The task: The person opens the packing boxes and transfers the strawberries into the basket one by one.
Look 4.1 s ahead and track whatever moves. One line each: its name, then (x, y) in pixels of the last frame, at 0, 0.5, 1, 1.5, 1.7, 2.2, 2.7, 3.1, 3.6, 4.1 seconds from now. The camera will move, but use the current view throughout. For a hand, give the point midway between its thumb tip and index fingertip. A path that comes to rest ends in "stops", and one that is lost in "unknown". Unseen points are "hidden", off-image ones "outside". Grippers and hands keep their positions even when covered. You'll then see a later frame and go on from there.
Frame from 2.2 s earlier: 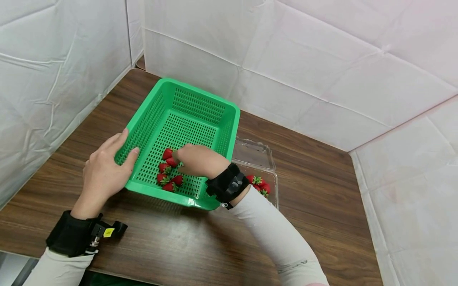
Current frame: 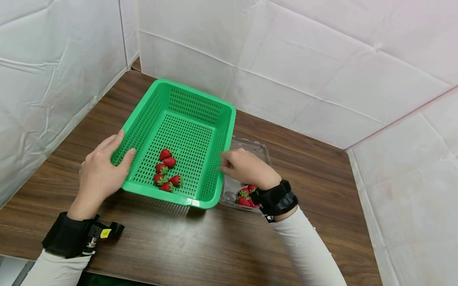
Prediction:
red strawberry with green leaves: (244, 192) (244, 192) (244, 192) (244, 192) (245, 189) (245, 190) (242, 187) (239, 185) (239, 182) (238, 180)
right hand: (226, 169) (237, 173) (243, 183) (246, 191) (245, 191) (243, 192) (241, 191) (236, 187) (236, 185) (235, 183)

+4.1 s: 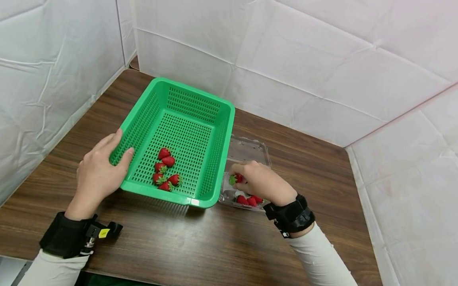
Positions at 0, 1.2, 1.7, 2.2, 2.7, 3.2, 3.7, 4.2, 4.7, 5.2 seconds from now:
red strawberry with green leaves: (237, 179) (221, 165) (211, 164) (201, 161) (188, 158) (175, 158) (170, 161) (167, 167) (168, 169) (167, 171)
right hand: (234, 182) (221, 171) (213, 168) (203, 165) (191, 164) (181, 163) (176, 166) (176, 170) stops

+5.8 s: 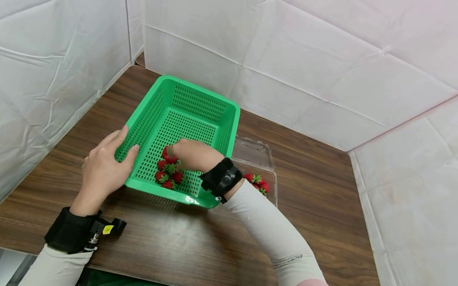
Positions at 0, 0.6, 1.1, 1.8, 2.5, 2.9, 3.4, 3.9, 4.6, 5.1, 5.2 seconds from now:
red strawberry with green leaves: (243, 200) (243, 200) (243, 200) (243, 200) (243, 200) (243, 200) (241, 197) (241, 193) (240, 190) stops
right hand: (179, 166) (184, 164) (192, 163) (223, 169) (239, 178) (240, 192) (240, 197) (238, 199) (236, 194) stops

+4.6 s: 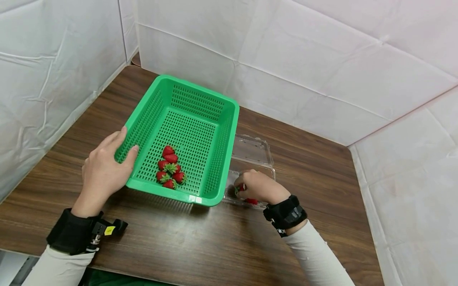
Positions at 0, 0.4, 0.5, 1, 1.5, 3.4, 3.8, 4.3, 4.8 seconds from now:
red strawberry with green leaves: (241, 188) (240, 185) (241, 185) (239, 181) (238, 174) (194, 158) (191, 156) (185, 158) (181, 164)
right hand: (237, 192) (237, 188) (237, 188) (239, 184) (237, 179) (196, 162) (193, 163) (192, 156) (190, 155)

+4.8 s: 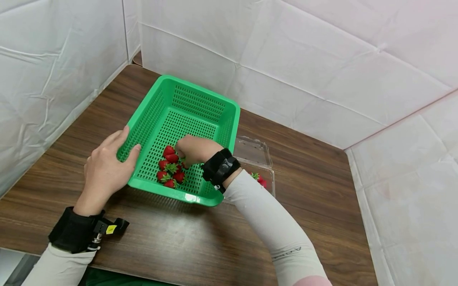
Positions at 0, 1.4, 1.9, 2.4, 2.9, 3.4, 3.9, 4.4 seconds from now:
right hand: (192, 156) (191, 160) (194, 158) (206, 153) (221, 162) (240, 164) (247, 170) (255, 179)

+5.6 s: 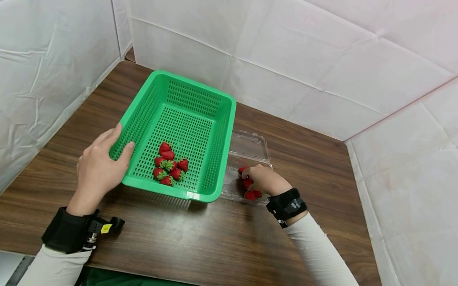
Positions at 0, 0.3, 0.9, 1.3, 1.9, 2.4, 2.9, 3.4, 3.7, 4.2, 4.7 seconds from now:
red strawberry with green leaves: (248, 183) (247, 183) (243, 181) (236, 179) (231, 193) (231, 192) (230, 191) (231, 188) (233, 183) (235, 175) (232, 168)
right hand: (246, 184) (247, 185) (244, 185) (239, 178) (237, 181) (233, 189) (232, 191) (235, 187) (236, 184) (237, 177) (235, 170)

